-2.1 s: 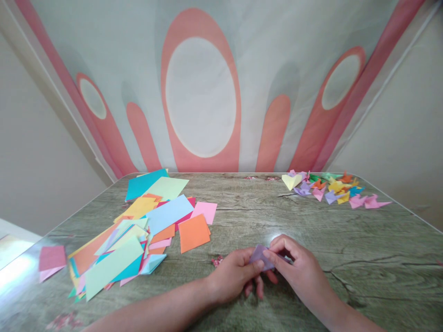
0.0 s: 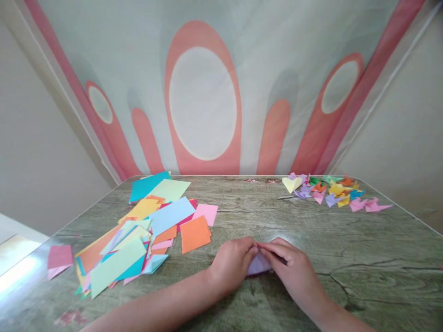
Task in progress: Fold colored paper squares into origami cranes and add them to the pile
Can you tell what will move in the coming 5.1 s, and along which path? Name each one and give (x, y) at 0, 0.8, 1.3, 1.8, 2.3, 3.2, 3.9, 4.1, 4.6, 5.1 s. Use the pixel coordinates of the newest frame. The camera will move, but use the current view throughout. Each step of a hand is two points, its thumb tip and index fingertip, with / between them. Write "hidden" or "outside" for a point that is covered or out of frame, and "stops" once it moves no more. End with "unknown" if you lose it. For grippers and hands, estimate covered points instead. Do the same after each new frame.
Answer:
purple origami paper: (259, 264) (254, 256) (252, 252) (251, 258) (252, 257) (251, 256) (250, 258) (250, 257) (254, 259) (254, 266)
left hand: (256, 249)/(256, 259) (254, 254)/(253, 249) (246, 253)/(251, 248) (250, 255)/(256, 256) (251, 264)/(257, 254) (231, 278)/(247, 273) (223, 282)/(236, 280) (222, 276)/(234, 281) (243, 267)/(250, 231) (241, 277)/(247, 277)
right hand: (264, 251)/(255, 246) (264, 265)/(251, 264) (256, 271)/(248, 265) (258, 273)/(250, 269) (261, 275)/(254, 273) (280, 264)/(275, 271) (286, 263)/(275, 271) (286, 261)/(271, 267) (281, 252)/(266, 242) (277, 266)/(258, 266)

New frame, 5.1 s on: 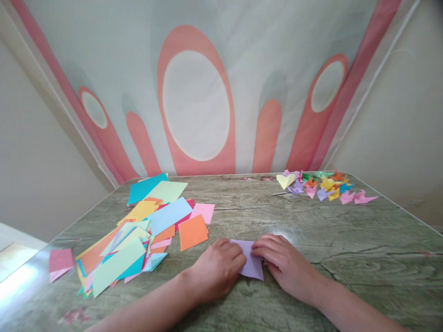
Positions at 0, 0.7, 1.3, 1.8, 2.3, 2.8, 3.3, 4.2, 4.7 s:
left hand: (237, 269)/(242, 269) (235, 267)/(232, 270) (234, 270)/(236, 274) (235, 265)/(233, 272) (236, 269)/(234, 274) (236, 270)/(234, 275) (235, 272)/(233, 277) (237, 271)/(235, 274) (236, 271)/(240, 267)
right hand: (270, 258)/(252, 258) (263, 262)/(261, 267) (263, 266)/(265, 274) (264, 260)/(269, 271) (265, 263)/(271, 273) stops

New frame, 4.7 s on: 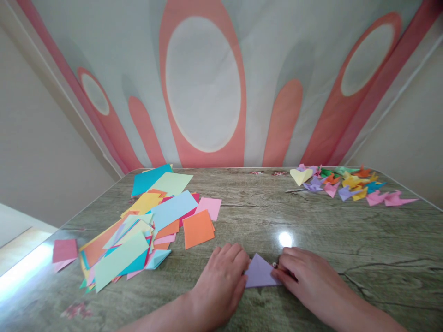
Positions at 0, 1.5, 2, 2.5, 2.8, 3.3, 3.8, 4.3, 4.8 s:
purple origami paper: (260, 273) (263, 277) (262, 277) (263, 281) (267, 283) (266, 280) (262, 271) (264, 274) (266, 279)
left hand: (245, 277)/(250, 272) (244, 301)/(259, 295) (227, 307)/(242, 297) (225, 294)/(238, 288) (253, 295)/(261, 251) (245, 273)/(256, 274) (253, 288)/(254, 292) (253, 286)/(253, 289) (257, 287)/(246, 290)
right hand: (277, 270)/(285, 280) (300, 296)/(287, 292) (307, 296)/(292, 294) (321, 290)/(297, 293) (306, 273)/(283, 263) (298, 283)/(272, 268) (282, 298)/(270, 285) (284, 291)/(281, 298) (281, 285)/(287, 294)

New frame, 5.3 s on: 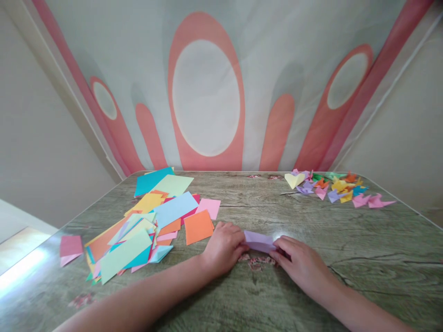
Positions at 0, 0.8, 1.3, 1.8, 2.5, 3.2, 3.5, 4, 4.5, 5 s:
purple origami paper: (259, 242) (253, 229) (262, 227) (261, 227) (262, 226) (262, 226) (262, 227) (262, 227) (262, 228) (254, 212)
left hand: (248, 250)/(242, 250) (251, 223)/(250, 215) (259, 228)/(264, 219) (261, 226)/(262, 219) (261, 222)/(262, 218) (260, 222)/(263, 219) (261, 222)/(263, 220) (261, 223)/(263, 220) (257, 222)/(259, 226) (248, 207)/(248, 212)
right hand: (272, 253)/(276, 259) (272, 236)/(264, 236) (273, 226)/(274, 233) (271, 227)/(274, 236) (272, 224)/(277, 235) (272, 224)/(272, 218) (273, 222)/(266, 222) (273, 223)/(268, 222) (271, 223)/(268, 226) (262, 209)/(262, 213)

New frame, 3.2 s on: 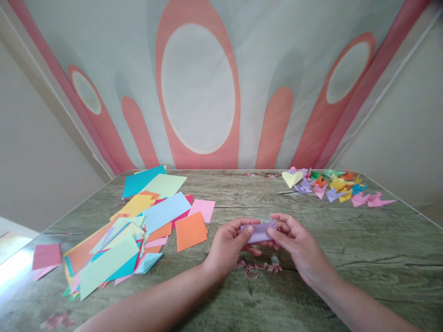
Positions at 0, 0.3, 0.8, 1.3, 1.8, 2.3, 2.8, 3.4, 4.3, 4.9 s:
purple origami paper: (259, 231) (259, 232) (260, 232) (259, 233) (251, 214) (252, 222) stops
left hand: (257, 227)/(260, 224) (258, 228)/(260, 225) (258, 229)/(260, 224) (253, 227)/(256, 230) (244, 209)/(244, 214) (242, 219)/(250, 219) (247, 223)/(253, 223) (245, 225)/(251, 224) (235, 235)/(239, 234) (228, 234)/(232, 237)
right hand: (271, 229)/(270, 222) (272, 227)/(264, 226) (271, 228)/(265, 226) (269, 227)/(266, 230) (259, 211)/(259, 215) (261, 218)/(262, 222) (265, 225)/(254, 227) (262, 233)/(250, 230) (275, 229)/(263, 232) (276, 228)/(265, 232)

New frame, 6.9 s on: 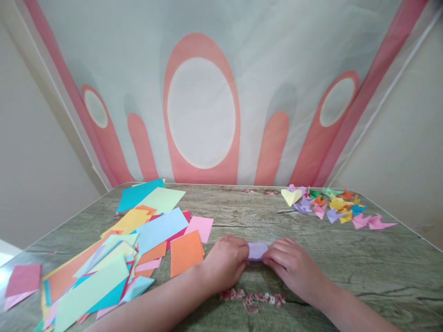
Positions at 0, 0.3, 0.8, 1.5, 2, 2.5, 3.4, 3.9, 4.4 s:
purple origami paper: (257, 251) (255, 254) (261, 254) (258, 238) (258, 237) (258, 239) stops
left hand: (248, 264)/(248, 262) (251, 266)/(250, 260) (251, 260)/(250, 264) (255, 247)/(248, 245) (257, 241)/(249, 242) (257, 240)/(246, 244) (256, 241)/(242, 245) (255, 240)/(241, 244) (255, 239)/(248, 229)
right hand: (266, 259)/(265, 263) (264, 261)/(265, 264) (267, 271)/(271, 269) (268, 251)/(270, 255) (269, 244)/(268, 256) (270, 243)/(277, 255) (269, 243)/(277, 255) (270, 243)/(278, 253) (269, 241)/(277, 251)

